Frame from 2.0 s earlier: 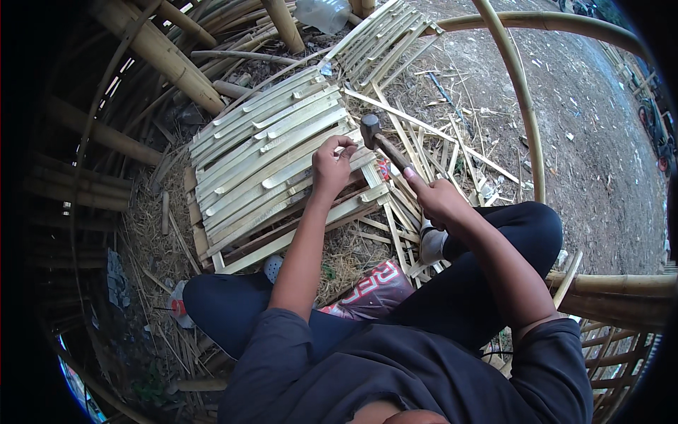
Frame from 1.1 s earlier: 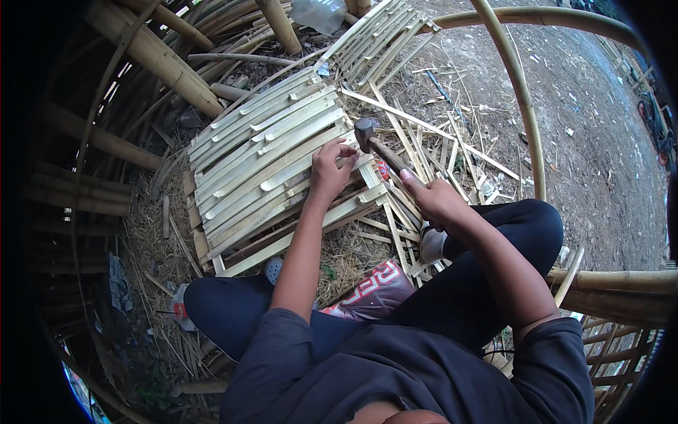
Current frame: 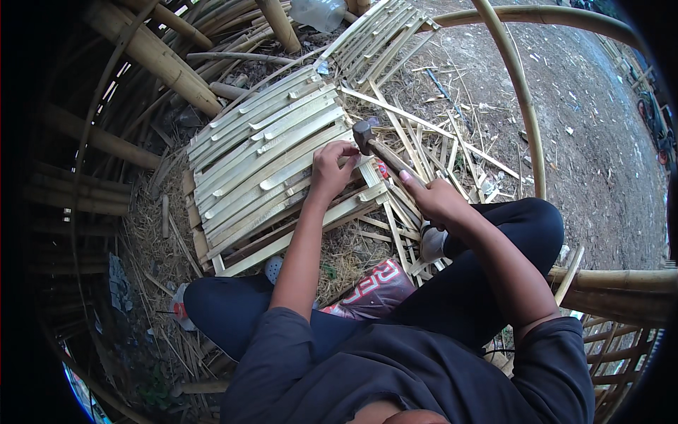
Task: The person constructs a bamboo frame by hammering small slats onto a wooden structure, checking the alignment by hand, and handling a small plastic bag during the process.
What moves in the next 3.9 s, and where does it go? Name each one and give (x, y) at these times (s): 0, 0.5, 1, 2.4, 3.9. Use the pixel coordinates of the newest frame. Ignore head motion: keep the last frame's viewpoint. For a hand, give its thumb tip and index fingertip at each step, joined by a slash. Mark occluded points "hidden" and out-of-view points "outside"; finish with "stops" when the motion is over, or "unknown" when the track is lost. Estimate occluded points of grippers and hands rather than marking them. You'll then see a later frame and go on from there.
right hand: (403, 175)/(426, 214) (403, 172)/(425, 212) (398, 175)/(427, 209) (396, 200)/(426, 212) (420, 200)/(432, 199)

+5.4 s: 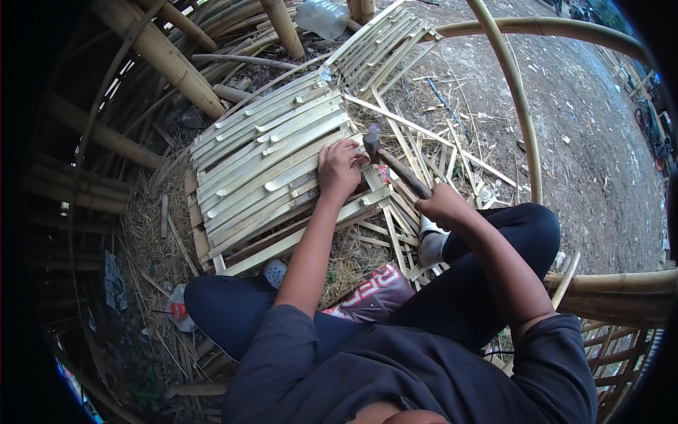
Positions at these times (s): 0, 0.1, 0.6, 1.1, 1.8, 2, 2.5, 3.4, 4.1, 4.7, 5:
hammer with wooden handle: (394, 163) (394, 165) (394, 165) (393, 163) (396, 163) (396, 161) (388, 160) (383, 163) (385, 163) (379, 163) (384, 160)
left hand: (362, 160)/(363, 158) (361, 160)/(363, 159) (359, 161)/(363, 159) (359, 180)/(354, 153) (351, 181)/(353, 166) stops
right hand: (421, 205)/(433, 210) (421, 205)/(433, 210) (421, 205)/(433, 212) (421, 204)/(433, 208) (416, 202)/(432, 212) (416, 202)/(432, 211) (412, 202)/(426, 205) (400, 192)/(421, 213) (402, 178)/(422, 214) stops

